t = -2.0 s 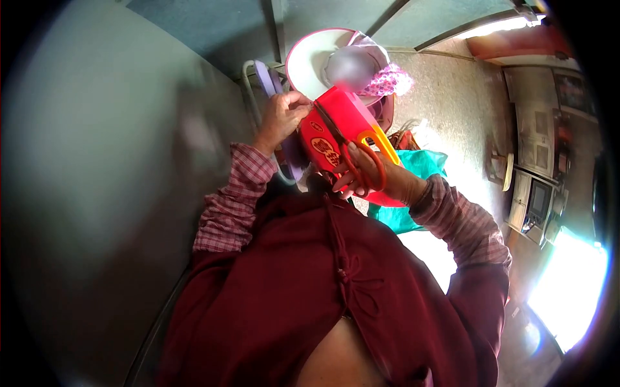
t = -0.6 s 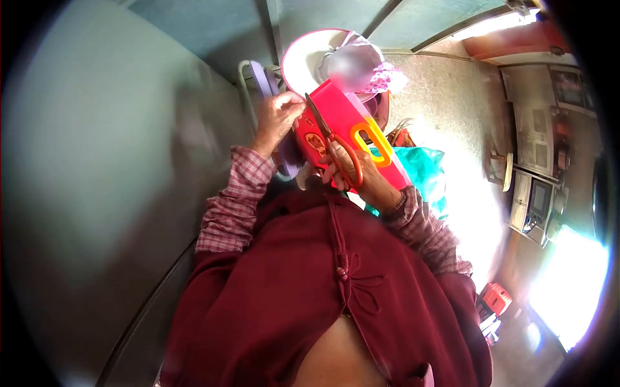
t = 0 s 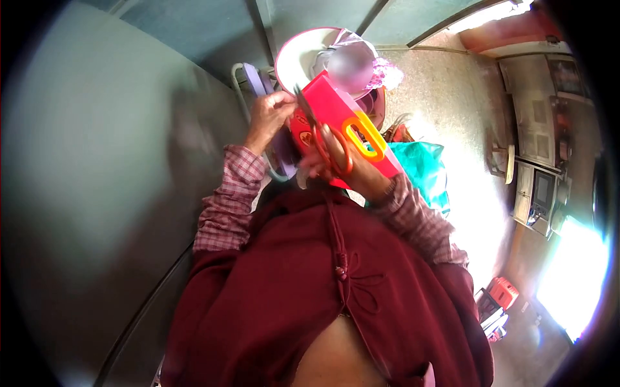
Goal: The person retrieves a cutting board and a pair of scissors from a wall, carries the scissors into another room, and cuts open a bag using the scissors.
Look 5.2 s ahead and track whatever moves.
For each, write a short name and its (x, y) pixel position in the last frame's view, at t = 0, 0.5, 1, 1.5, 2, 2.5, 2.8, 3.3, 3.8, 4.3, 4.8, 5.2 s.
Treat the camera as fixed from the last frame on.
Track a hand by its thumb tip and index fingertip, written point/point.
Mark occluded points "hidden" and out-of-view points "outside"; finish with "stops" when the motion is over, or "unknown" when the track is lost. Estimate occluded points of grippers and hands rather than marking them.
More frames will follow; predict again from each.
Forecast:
orange-handled scissors: (316, 126) (341, 153) (340, 159) (325, 143) (323, 139) (321, 133) (321, 130) (323, 129) (329, 128) (320, 131) (333, 141) (323, 132)
left hand: (298, 105)/(299, 107) (283, 109)/(291, 106) (298, 102)/(300, 107) (291, 104)/(293, 107) (292, 103)/(293, 109) (295, 106)/(295, 110) (294, 104)/(294, 107) (292, 105)/(292, 109) (286, 103)/(287, 108) stops
right hand: (332, 130)/(312, 141) (353, 158)/(335, 174) (347, 168)/(333, 181) (333, 148)/(320, 168) (330, 146)/(321, 164) (325, 149)/(319, 153) (326, 148)/(321, 157) (329, 139)/(330, 162) (337, 139)/(336, 158) (327, 137)/(317, 157) (340, 149)/(330, 165) (332, 137)/(321, 159)

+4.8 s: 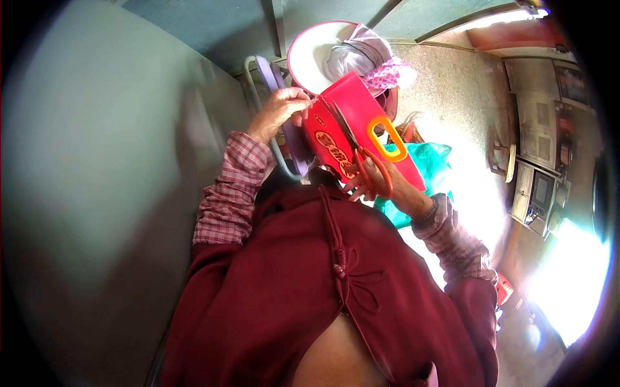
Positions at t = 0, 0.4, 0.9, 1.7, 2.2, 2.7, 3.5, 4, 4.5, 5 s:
orange-handled scissors: (356, 147) (347, 138) (341, 129) (359, 130) (361, 168) (366, 170) (371, 169) (375, 170) stops
left hand: (309, 101)/(311, 107) (309, 102)/(313, 105) (312, 105)/(316, 108) (295, 106)/(302, 106) (318, 99)/(315, 100) (319, 100)/(316, 102) (320, 105)/(318, 108) (319, 99)/(317, 103) (301, 85)/(300, 84) (318, 102)/(315, 102)
right hand: (363, 156)/(350, 170) (359, 146)/(343, 164) (354, 138)/(339, 158) (376, 140)/(353, 154) (373, 179)/(353, 187) (376, 181)/(355, 187) (380, 182)/(358, 188) (385, 182)/(362, 186) (388, 184)/(365, 188) (386, 185)/(365, 190)

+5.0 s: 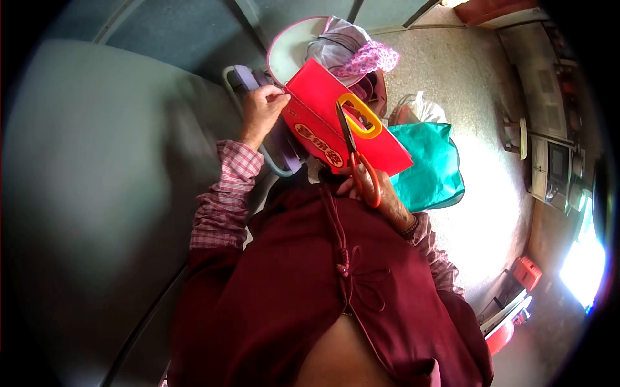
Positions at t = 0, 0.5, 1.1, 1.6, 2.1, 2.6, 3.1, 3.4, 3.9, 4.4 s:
orange-handled scissors: (353, 153) (355, 155) (351, 161) (449, 164) (432, 148) (412, 158) (385, 147) (424, 161) (401, 226) (409, 220)
red bag with yellow handle: (337, 120) (339, 122) (338, 123) (349, 130) (353, 134) (339, 141) (335, 143) (336, 144) (333, 144) (318, 142)
left hand: (284, 94)/(283, 96) (284, 82)/(282, 83) (280, 92)/(282, 93) (332, 152)/(335, 157) (360, 157)/(359, 158) (362, 144)/(358, 140) (337, 163)/(337, 160) (347, 163)/(344, 158) (356, 181)/(359, 169) (338, 185)/(338, 167)
right hand: (360, 163)/(345, 174) (361, 167)/(346, 175) (361, 177)/(346, 179) (443, 178)/(429, 174) (425, 161)/(416, 153) (396, 180)/(395, 166) (380, 168)/(393, 146) (411, 179)/(412, 165) (398, 240)/(396, 233) (418, 236)/(393, 236)

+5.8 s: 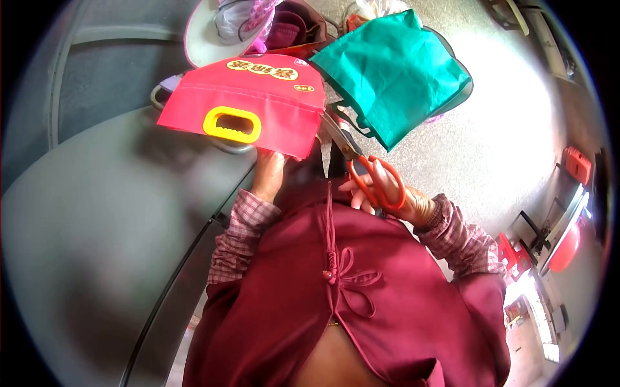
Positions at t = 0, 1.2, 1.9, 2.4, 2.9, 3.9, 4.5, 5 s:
orange-handled scissors: (352, 155) (358, 136) (350, 154) (371, 87) (349, 152) (349, 154) (344, 152) (355, 137)
left hand: (282, 133)/(289, 132) (285, 141)/(291, 131) (284, 136)/(284, 123) (288, 139)/(288, 123) (287, 138)/(284, 125) (287, 139)/(283, 124) (291, 139)/(291, 124) (293, 140)/(292, 123)
right hand: (380, 165)/(346, 189) (374, 152)/(346, 159) (375, 161)/(342, 189) (376, 117)/(344, 125) (382, 154)/(343, 191) (383, 157)/(342, 194) (365, 161)/(339, 185) (385, 139)/(344, 172)

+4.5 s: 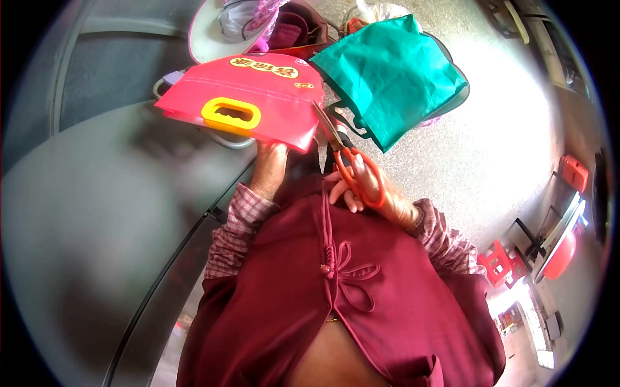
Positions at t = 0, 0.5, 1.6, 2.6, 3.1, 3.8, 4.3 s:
orange-handled scissors: (339, 146) (350, 131) (335, 142) (334, 130) (334, 138) (330, 138) (338, 96)
right hand: (360, 155)/(334, 180) (379, 134)/(339, 166) (360, 147)/(321, 178) (366, 137)/(325, 168) (362, 150)/(324, 172) (349, 146)/(325, 172) (357, 110)/(328, 126)

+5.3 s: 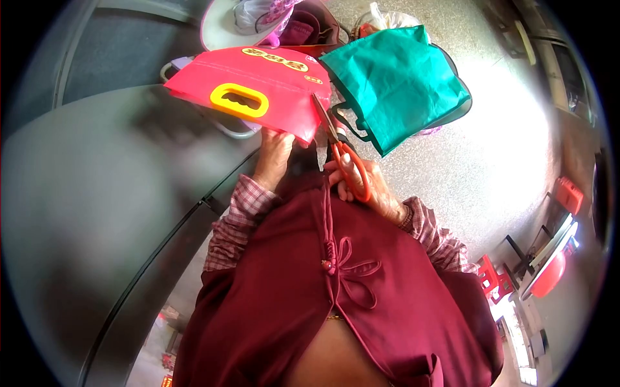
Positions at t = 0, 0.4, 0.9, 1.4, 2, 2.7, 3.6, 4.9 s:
orange-handled scissors: (336, 141) (341, 113) (332, 135) (337, 111) (331, 125) (333, 130) (323, 129) (330, 132)
right hand: (347, 154)/(331, 169) (369, 122)/(334, 147) (360, 142)/(324, 172) (364, 120)/(328, 140) (362, 129)/(319, 155) (368, 136)/(322, 166) (338, 136)/(316, 158) (355, 138)/(325, 166)

